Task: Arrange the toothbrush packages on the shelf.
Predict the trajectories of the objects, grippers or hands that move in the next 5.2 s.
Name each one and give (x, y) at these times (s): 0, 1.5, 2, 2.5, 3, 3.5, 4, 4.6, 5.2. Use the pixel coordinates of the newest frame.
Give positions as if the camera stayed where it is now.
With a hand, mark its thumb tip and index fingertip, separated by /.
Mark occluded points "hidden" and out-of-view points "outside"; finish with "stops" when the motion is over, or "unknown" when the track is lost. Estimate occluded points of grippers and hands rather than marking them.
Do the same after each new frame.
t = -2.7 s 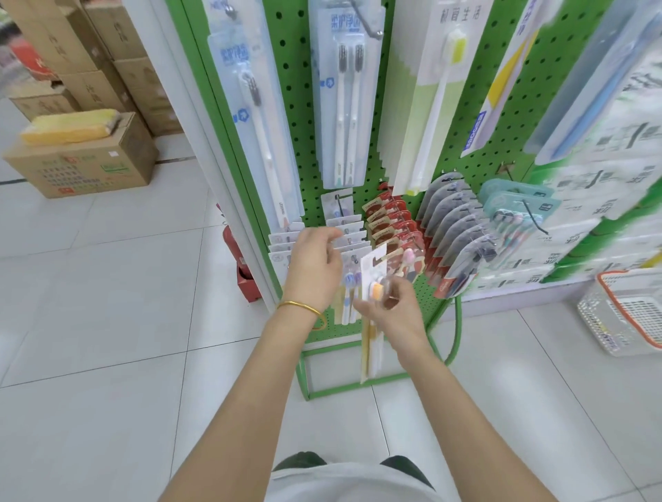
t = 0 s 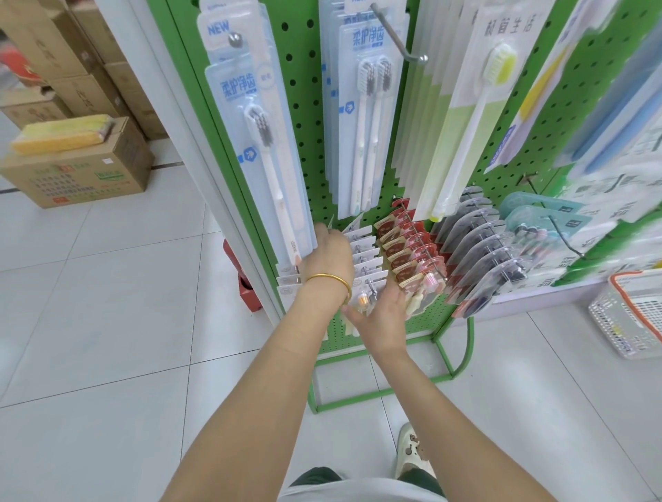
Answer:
orange and grey twin toothbrush pack: (360, 308) hidden (396, 337) (396, 337) (396, 337) (396, 337) (396, 337) hidden hidden
blue and purple twin toothbrush pack: (349, 226) (411, 385) (432, 362) (439, 349) (422, 351) (420, 387) (421, 374) (374, 327) (369, 309)
left hand: (326, 263)/(329, 241) (361, 326)/(347, 310) (447, 353)/(403, 306) (485, 433)/(420, 333) (432, 376)/(432, 363) (400, 315)/(406, 307) (377, 320)/(375, 309) (348, 329)/(352, 318) (345, 324)/(348, 317)
right hand: (342, 307)/(385, 275) (399, 358)/(417, 382) (433, 322)/(424, 324) (445, 311)/(436, 307) (436, 327)/(426, 326) (435, 353)/(403, 353) (403, 352)/(400, 337) (352, 329)/(386, 312) (348, 313)/(380, 302)

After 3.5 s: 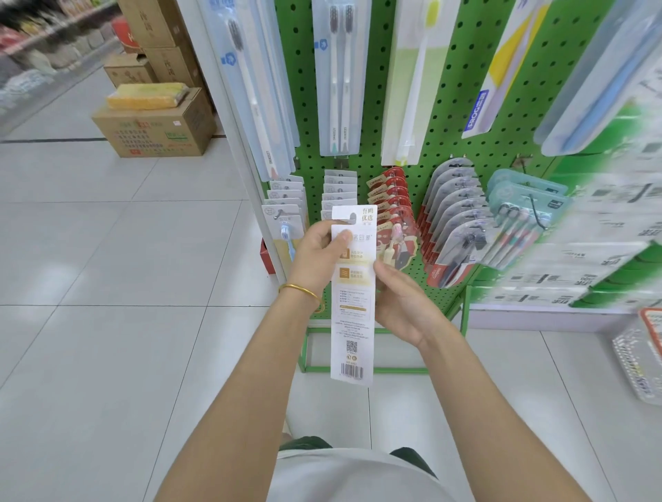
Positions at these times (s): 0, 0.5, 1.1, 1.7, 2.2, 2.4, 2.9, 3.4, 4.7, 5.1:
blue and purple twin toothbrush pack: (353, 295) (361, 292) (341, 261) (344, 251) (342, 244) stops
blue single toothbrush pack: (288, 241) (288, 241) (288, 241) (288, 241) (288, 241) (288, 241) (288, 241) (288, 241) (249, 278) (231, 279)
left hand: (348, 233)/(353, 226) (332, 238)/(333, 231) (311, 247)/(318, 240) (310, 244)/(316, 241) (306, 248)/(312, 244) (299, 251)/(306, 248) (260, 212)/(266, 195) (270, 209)/(276, 208) (237, 227)/(215, 209) (234, 291)/(218, 251)
right hand: (365, 262)/(347, 269) (345, 264)/(352, 261) (320, 255)/(354, 251) (323, 248)/(354, 246) (322, 241)/(352, 240) (325, 244)/(356, 239) (306, 269)/(324, 261) (297, 251)/(310, 244) (253, 256)/(250, 262) (241, 261)/(237, 262)

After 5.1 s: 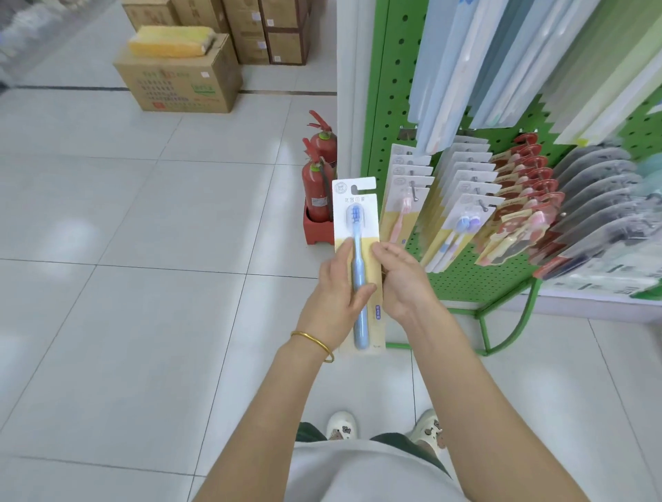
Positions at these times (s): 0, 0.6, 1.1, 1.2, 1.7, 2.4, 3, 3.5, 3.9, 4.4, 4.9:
blue single toothbrush pack: (359, 267) (334, 269) (368, 280) (386, 281) (431, 259) (413, 235) (408, 212) (406, 217) stops
pink single toothbrush pack: (401, 213) (401, 213) (401, 213) (401, 213) (401, 213) (401, 213) (414, 175) (368, 219) (345, 278) (366, 281) (360, 268)
left hand: (371, 282)/(348, 235) (336, 309)/(339, 271) (354, 235)/(360, 234) (372, 233)/(381, 235) (385, 211)/(391, 201) (386, 180)/(393, 166) (390, 174)/(395, 173) (342, 192)/(348, 192) (300, 210)/(305, 205) (359, 228)/(326, 198) (375, 299)/(351, 229)
right hand: (368, 246)/(366, 248) (343, 257)/(347, 248) (371, 274)/(379, 275) (388, 273)/(374, 272) (403, 251)/(433, 237) (380, 240)/(418, 244) (377, 235)/(418, 232) (382, 257)/(416, 249) (362, 254)/(352, 255) (375, 244)/(368, 247) (375, 239)/(370, 243)

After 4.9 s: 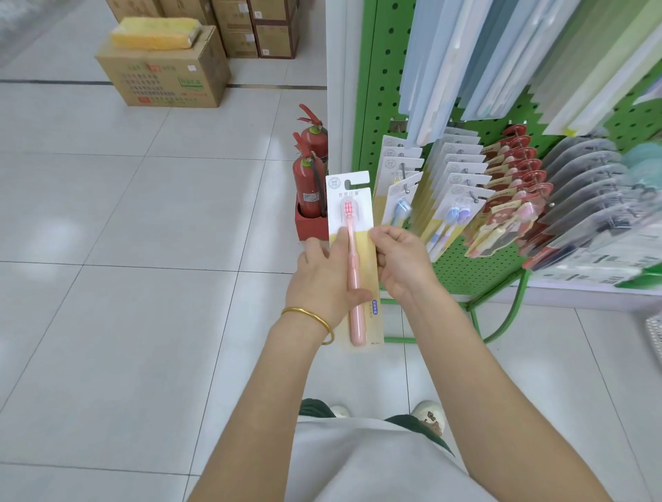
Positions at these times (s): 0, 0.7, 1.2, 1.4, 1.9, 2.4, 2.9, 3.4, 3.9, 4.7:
pink single toothbrush pack: (355, 259) (337, 258) (361, 263) (377, 268) (426, 244) (409, 219) (406, 200) (404, 200) (397, 206) (397, 206)
yellow single toothbrush pack: hidden hidden hidden hidden (399, 165) (399, 165) (399, 165) (403, 165) (352, 215) (347, 284)
left hand: (369, 291)/(344, 220) (347, 254)/(353, 238) (356, 229)/(374, 242) (376, 234)/(392, 256) (388, 252)/(389, 264) (358, 211)/(360, 203) (384, 159)/(388, 152) (384, 155)/(384, 157) (333, 183)/(334, 186) (329, 218)/(292, 195)
right hand: (369, 230)/(364, 234) (368, 235)/(356, 230) (384, 218)/(368, 226) (396, 216)/(374, 230) (404, 226)/(428, 211) (380, 223)/(421, 208) (378, 216)/(414, 207) (382, 223)/(421, 205) (383, 244)/(414, 238) (347, 242)/(347, 253)

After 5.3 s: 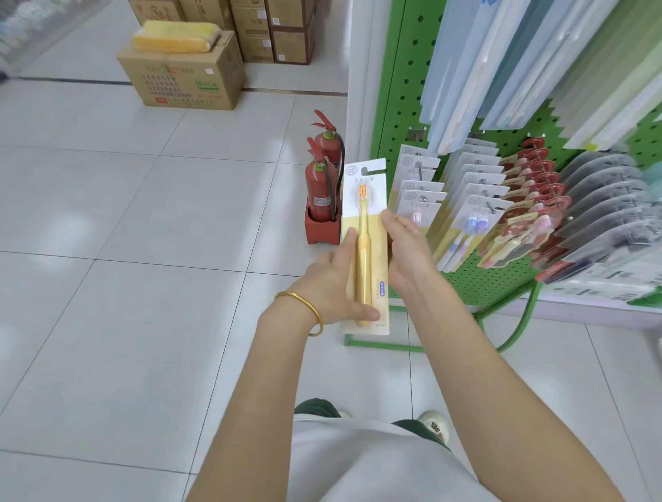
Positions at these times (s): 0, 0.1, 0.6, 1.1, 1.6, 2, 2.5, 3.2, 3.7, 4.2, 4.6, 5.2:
yellow single toothbrush pack: (365, 247) (364, 243) (359, 244) (370, 266) (385, 271) (410, 269) (427, 248) (426, 242) (412, 235) (411, 217) stops
purple single toothbrush pack: (416, 170) (416, 170) (416, 170) (416, 170) (416, 170) (416, 170) (416, 170) (416, 170) (416, 170) (416, 170) (416, 170) (395, 180)
left hand: (380, 312)/(352, 225) (377, 308)/(353, 223) (362, 282)/(371, 256) (347, 211)/(347, 211) (370, 203)/(377, 200) (399, 200)/(405, 189) (402, 194)/(406, 183) (396, 199)/(403, 187) (389, 200)/(393, 189) (381, 162)/(388, 155) (400, 145)/(403, 147) (381, 156)/(382, 157)
right hand: (379, 213)/(375, 220) (379, 209)/(372, 218) (369, 225)/(375, 220) (375, 248)/(374, 243) (390, 243)/(362, 252) (402, 246)/(387, 239) (409, 235)/(439, 217) (403, 229)/(442, 232) (391, 226)/(429, 229) (387, 219)/(429, 219) (399, 230)/(436, 222) (405, 233)/(441, 225)

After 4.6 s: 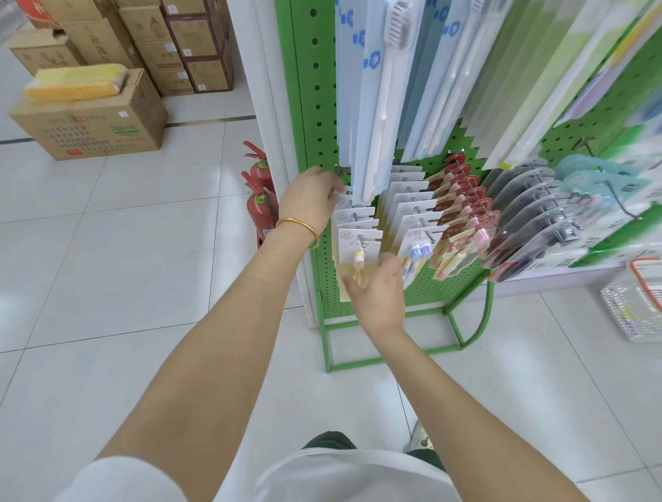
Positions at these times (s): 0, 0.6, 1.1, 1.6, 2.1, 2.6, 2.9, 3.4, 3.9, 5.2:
purple single toothbrush pack: (351, 202) (332, 223) (301, 317) (303, 345) (304, 305) (289, 296) (294, 305) (316, 332) (339, 336) (360, 269)
left hand: (328, 189)/(332, 189) (311, 202)/(313, 202) (247, 269)/(252, 264) (281, 290)/(240, 265) (346, 373)/(290, 306) (320, 385)/(296, 308) (321, 361)/(309, 335) (277, 279)/(279, 272) (316, 267)/(318, 246) (314, 197)/(321, 174)
right hand: (347, 273)/(382, 256) (354, 277)/(387, 259) (316, 306)/(313, 310) (295, 306)/(292, 317) (308, 281)/(304, 287) (299, 287)/(293, 292) (307, 295)/(298, 287) (328, 323)/(319, 318) (338, 335)/(333, 315) (336, 272)/(371, 261)

